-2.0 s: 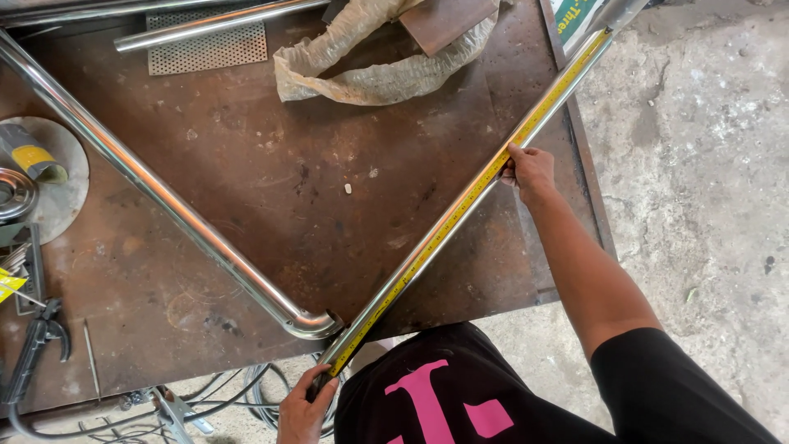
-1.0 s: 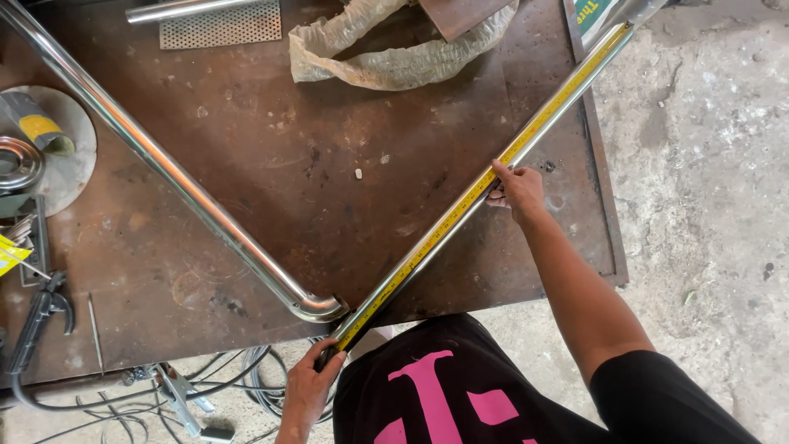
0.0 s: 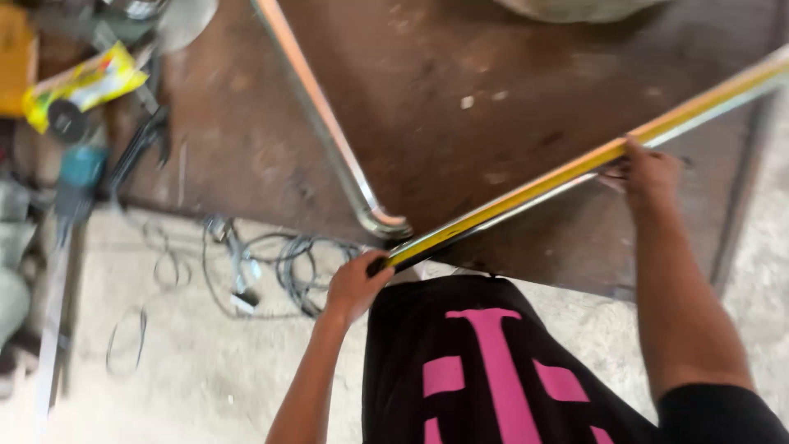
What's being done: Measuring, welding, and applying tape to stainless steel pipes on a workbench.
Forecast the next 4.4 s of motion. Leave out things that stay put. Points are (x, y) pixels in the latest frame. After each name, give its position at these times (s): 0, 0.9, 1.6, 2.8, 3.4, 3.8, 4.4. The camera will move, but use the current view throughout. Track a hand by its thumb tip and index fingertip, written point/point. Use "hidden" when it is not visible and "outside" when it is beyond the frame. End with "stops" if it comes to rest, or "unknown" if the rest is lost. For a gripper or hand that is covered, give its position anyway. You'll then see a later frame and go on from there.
yellow tape measure: (579, 168) (562, 168) (518, 191) (486, 200) (476, 204) stops
straight stainless steel pipe: (582, 178) (566, 177) (521, 201) (564, 169) (556, 172) stops
left hand: (390, 272)/(386, 258) (368, 262)/(372, 258) (359, 260)/(369, 260) (353, 261)/(360, 258) (342, 266)/(349, 263) (342, 267)/(350, 264) (340, 271)/(346, 271)
right hand: (633, 139)/(627, 153) (631, 130)/(626, 145) (528, 215)/(530, 165) (516, 204)/(495, 176) (503, 212)/(480, 183) (502, 210)/(481, 182) (497, 216)/(479, 186)

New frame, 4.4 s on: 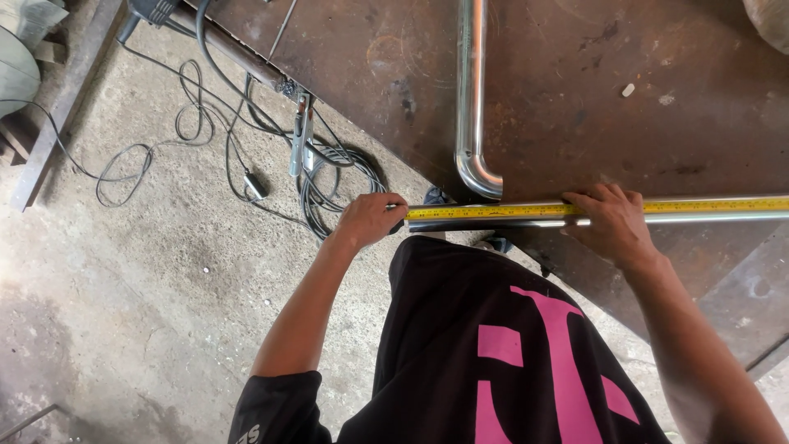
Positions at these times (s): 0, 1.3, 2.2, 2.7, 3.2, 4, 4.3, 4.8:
yellow tape measure: (561, 211) (557, 211) (611, 208) (613, 210) (613, 211) (594, 213) stops
straight stainless steel pipe: (663, 217) (659, 219) (629, 218) (625, 220) (624, 222) (606, 224) stops
right hand: (568, 229)/(566, 193) (562, 234)/(561, 195) (530, 236)/(535, 195) (530, 237)/(535, 199) (517, 226)/(502, 205) (500, 226)/(469, 215) stops

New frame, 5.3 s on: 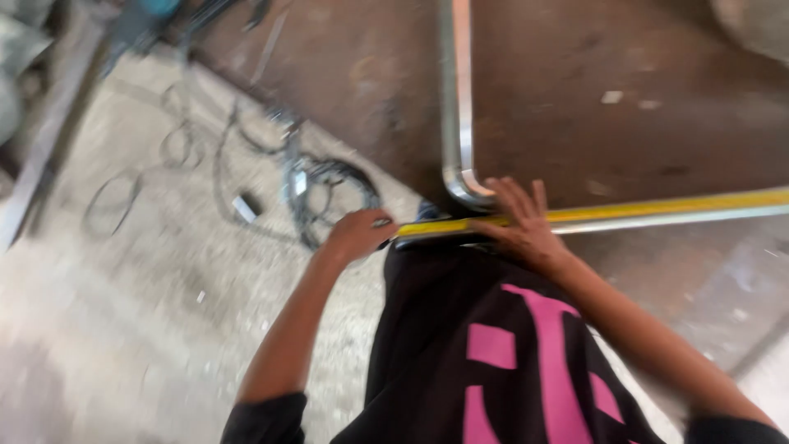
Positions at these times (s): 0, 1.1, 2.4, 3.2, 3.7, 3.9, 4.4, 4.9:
yellow tape measure: (604, 212) (602, 215) (593, 213) (594, 212) (594, 214) (595, 215) (598, 216) (562, 218)
straight stainless steel pipe: (616, 223) (616, 226) (602, 224) (602, 226) (602, 227) (604, 228) (606, 228) (577, 216)
right hand: (492, 233)/(473, 223) (490, 246)/(501, 211) (493, 241)/(505, 203) (489, 223)/(457, 220) (486, 223)/(451, 219) (484, 225)/(450, 219) (488, 239)/(478, 206) (520, 173)/(529, 156)

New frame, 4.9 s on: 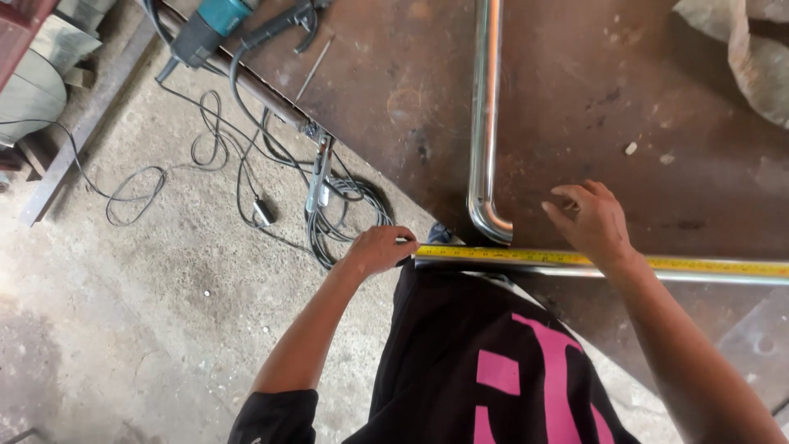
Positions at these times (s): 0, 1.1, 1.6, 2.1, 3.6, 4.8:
yellow tape measure: (586, 260) hidden hidden (594, 253) (617, 239) (612, 241)
metal try square: hidden outside outside (756, 194) (505, 205) (505, 204)
right hand: (547, 210)/(557, 195) outside outside outside (515, 250)/(499, 233) (512, 256)/(495, 237)

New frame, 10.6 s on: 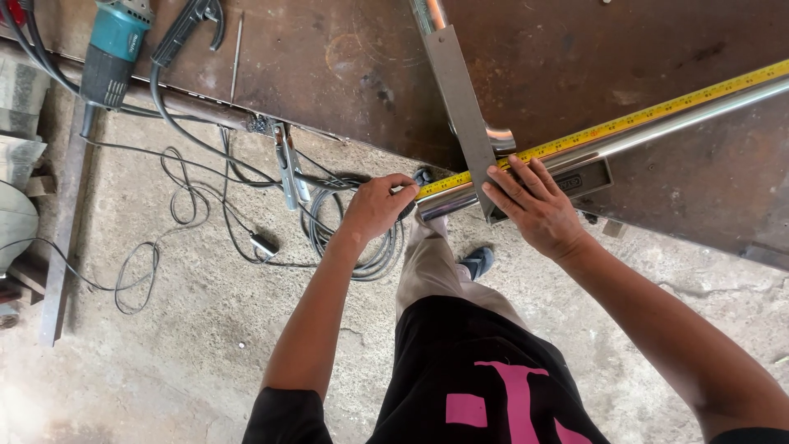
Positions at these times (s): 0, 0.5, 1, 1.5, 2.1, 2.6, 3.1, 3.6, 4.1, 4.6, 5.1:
left hand: (418, 191)/(418, 190) (418, 192)/(419, 191) (418, 191)/(418, 191) (418, 193)/(419, 191) (417, 191)/(418, 190) (416, 192)/(417, 190) (414, 193)/(415, 192) (414, 195)/(415, 194) (404, 197)/(406, 197) stops

